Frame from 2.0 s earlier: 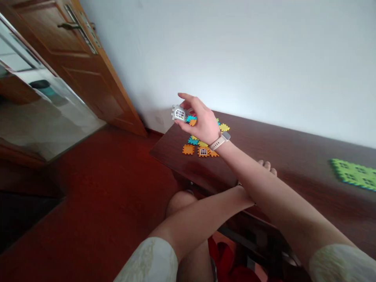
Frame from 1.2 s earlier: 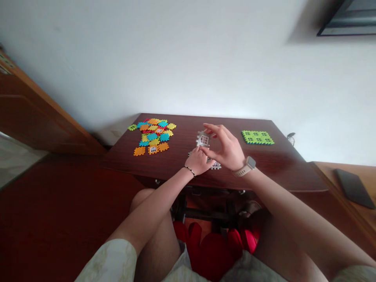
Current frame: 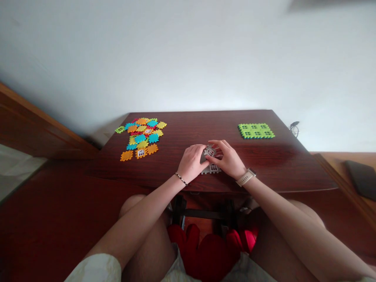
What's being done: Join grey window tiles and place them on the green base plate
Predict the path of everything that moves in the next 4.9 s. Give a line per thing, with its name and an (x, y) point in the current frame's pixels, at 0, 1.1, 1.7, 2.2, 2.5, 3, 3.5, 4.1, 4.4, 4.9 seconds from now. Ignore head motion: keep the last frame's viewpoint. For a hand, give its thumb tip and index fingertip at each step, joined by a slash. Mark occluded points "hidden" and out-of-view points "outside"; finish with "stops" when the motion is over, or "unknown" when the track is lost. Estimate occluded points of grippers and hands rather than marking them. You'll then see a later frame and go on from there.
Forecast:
left hand: (208, 159)/(208, 149) (210, 174)/(210, 151) (211, 173)/(209, 153) (210, 173)/(209, 154) (210, 173)/(209, 154) (210, 174)/(209, 154) (211, 174)/(210, 155) (213, 174)/(212, 158) (212, 174)/(214, 163) (211, 172)/(213, 163)
right hand: (207, 156)/(208, 143) (212, 154)/(212, 149) (213, 155)/(213, 150) (213, 156)/(213, 151) (213, 156)/(212, 151) (212, 157)/(211, 152) (214, 159)/(212, 153) (214, 159)/(212, 153) (215, 159)/(212, 153) (215, 168)/(211, 164)

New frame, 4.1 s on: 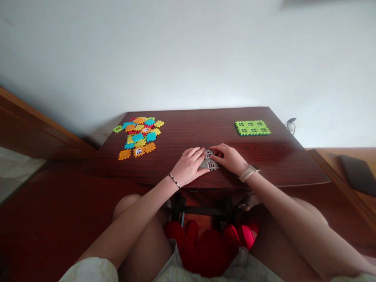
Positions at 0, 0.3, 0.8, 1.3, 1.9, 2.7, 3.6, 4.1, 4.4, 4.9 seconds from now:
grey window tile: (209, 154) (209, 155) (208, 154) (209, 154) (208, 153) (207, 153) (213, 151) (225, 146) (237, 133) (259, 120)
panel of joined grey tiles: (203, 162) (203, 163) (201, 161) (201, 162) (199, 159) (199, 159) (204, 158) (215, 152) (227, 139) (249, 124)
left hand: (210, 170)/(209, 155) (209, 170)/(210, 160) (208, 169)/(210, 160) (209, 169)/(211, 158) (194, 171)/(194, 148) (200, 171)/(200, 146) (204, 168)/(207, 145) (214, 162)/(216, 140) (226, 149)/(228, 129) (250, 133)/(249, 116)
right hand: (211, 156)/(209, 150) (212, 157)/(209, 150) (212, 165)/(208, 161) (211, 168)/(206, 158) (221, 162)/(217, 154) (219, 162)/(214, 149) (226, 167)/(220, 154) (237, 171)/(232, 158) (246, 171)/(240, 158) (246, 172)/(239, 159)

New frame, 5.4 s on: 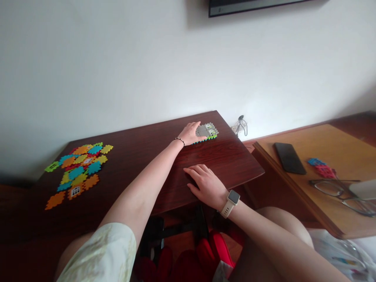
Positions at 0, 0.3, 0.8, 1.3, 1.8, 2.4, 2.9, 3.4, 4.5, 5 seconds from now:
right hand: (189, 184)/(182, 171) (189, 184)/(182, 171) (194, 173)/(187, 162) (221, 135)/(221, 121) (216, 134)/(220, 123) stops

